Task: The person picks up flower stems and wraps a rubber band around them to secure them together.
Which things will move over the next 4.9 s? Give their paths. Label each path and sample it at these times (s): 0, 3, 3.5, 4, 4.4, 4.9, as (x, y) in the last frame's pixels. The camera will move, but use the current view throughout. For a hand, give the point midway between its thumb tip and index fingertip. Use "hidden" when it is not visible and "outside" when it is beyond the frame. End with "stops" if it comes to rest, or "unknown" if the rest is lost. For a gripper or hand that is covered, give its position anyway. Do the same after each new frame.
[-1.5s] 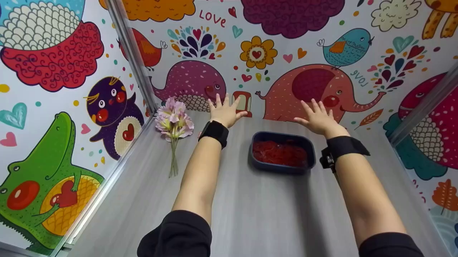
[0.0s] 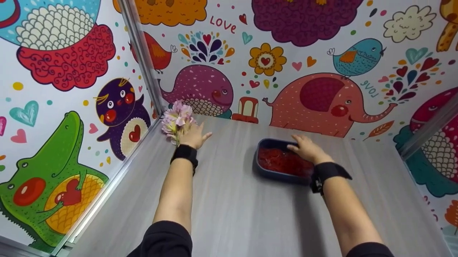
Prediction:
bunch of pink flowers: (177, 131) hidden (181, 132) (179, 117) (181, 115) (191, 132)
right hand: (290, 144) (285, 172) (285, 172) (285, 172) (286, 171) (287, 168)

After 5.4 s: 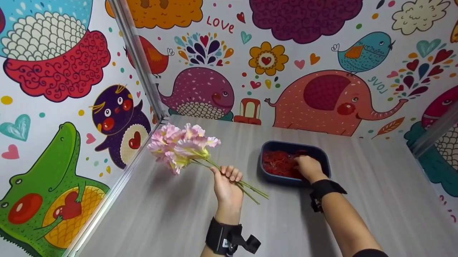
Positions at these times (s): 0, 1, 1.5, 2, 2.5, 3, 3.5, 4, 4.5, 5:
bunch of pink flowers: (195, 156) (198, 152) (200, 151) (204, 151) (208, 153) (214, 152) (221, 152) (224, 152) (225, 151) (230, 150)
red rubber band: hidden (307, 140) (310, 144) (302, 183) (289, 207) (282, 205) (265, 193) (267, 189) (271, 182) (284, 169)
left hand: (216, 173) (219, 172) (221, 172) (224, 173) (229, 175) (234, 176) (241, 177) (244, 177) stops
right hand: (293, 169) (311, 146) (315, 147) (306, 185) (295, 208) (286, 204) (270, 192) (267, 181) (271, 166) (296, 150)

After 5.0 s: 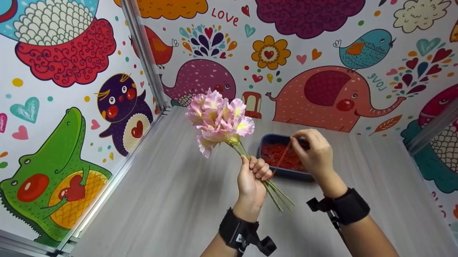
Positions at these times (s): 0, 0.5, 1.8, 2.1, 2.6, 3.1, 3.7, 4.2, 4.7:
bunch of pink flowers: (230, 138) (231, 134) (223, 137) (231, 137) (236, 138) (241, 136) (247, 134) (240, 131) (230, 135)
red rubber band: (282, 158) (281, 164) (275, 180) (278, 176) (285, 168) (299, 164) (300, 162) (287, 170) (277, 171)
left hand: (245, 164) (245, 159) (248, 157) (256, 161) (261, 163) (260, 164) (261, 159) (256, 152) (251, 150)
right hand: (294, 140) (292, 157) (279, 188) (285, 174) (297, 155) (325, 142) (320, 144) (296, 167) (279, 187)

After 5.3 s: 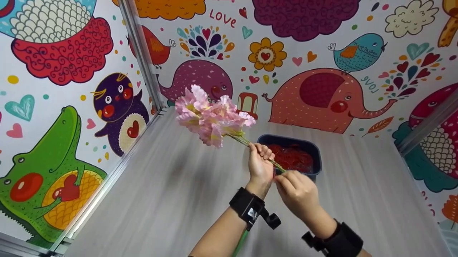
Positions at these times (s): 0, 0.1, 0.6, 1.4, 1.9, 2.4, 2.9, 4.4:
bunch of pink flowers: (229, 131) (231, 131) (237, 132) (240, 137) (242, 136) (234, 139) (230, 135) (231, 127)
red rubber band: (276, 171) (277, 169) (287, 164) (295, 159) (288, 163) (279, 163) (277, 171) (289, 173)
left hand: (254, 150) (255, 151) (261, 155) (259, 159) (258, 154) (254, 151) stops
right hand: (278, 179) (280, 173) (300, 152) (312, 144) (296, 157) (278, 177) (278, 183) (305, 185)

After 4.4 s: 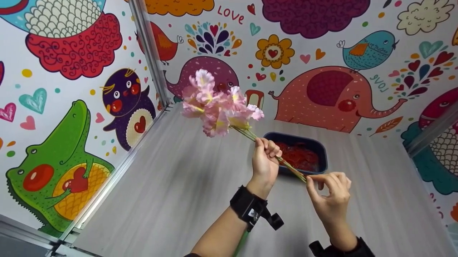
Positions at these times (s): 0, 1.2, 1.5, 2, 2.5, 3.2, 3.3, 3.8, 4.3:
bunch of pink flowers: (237, 124) (245, 120) (251, 120) (261, 124) (259, 120) (253, 113) (247, 110) (227, 95) (226, 110)
red rubber band: (294, 171) (289, 170) (287, 168) (294, 174) (292, 171) (279, 166) (272, 162) (235, 146) (224, 154)
left hand: (260, 145) (264, 146) (270, 148) (277, 153) (275, 150) (267, 143) (261, 139) (235, 126) (229, 135)
right hand: (310, 182) (295, 174) (291, 171) (302, 157) (294, 170) (309, 150) (316, 146) (352, 132) (367, 143)

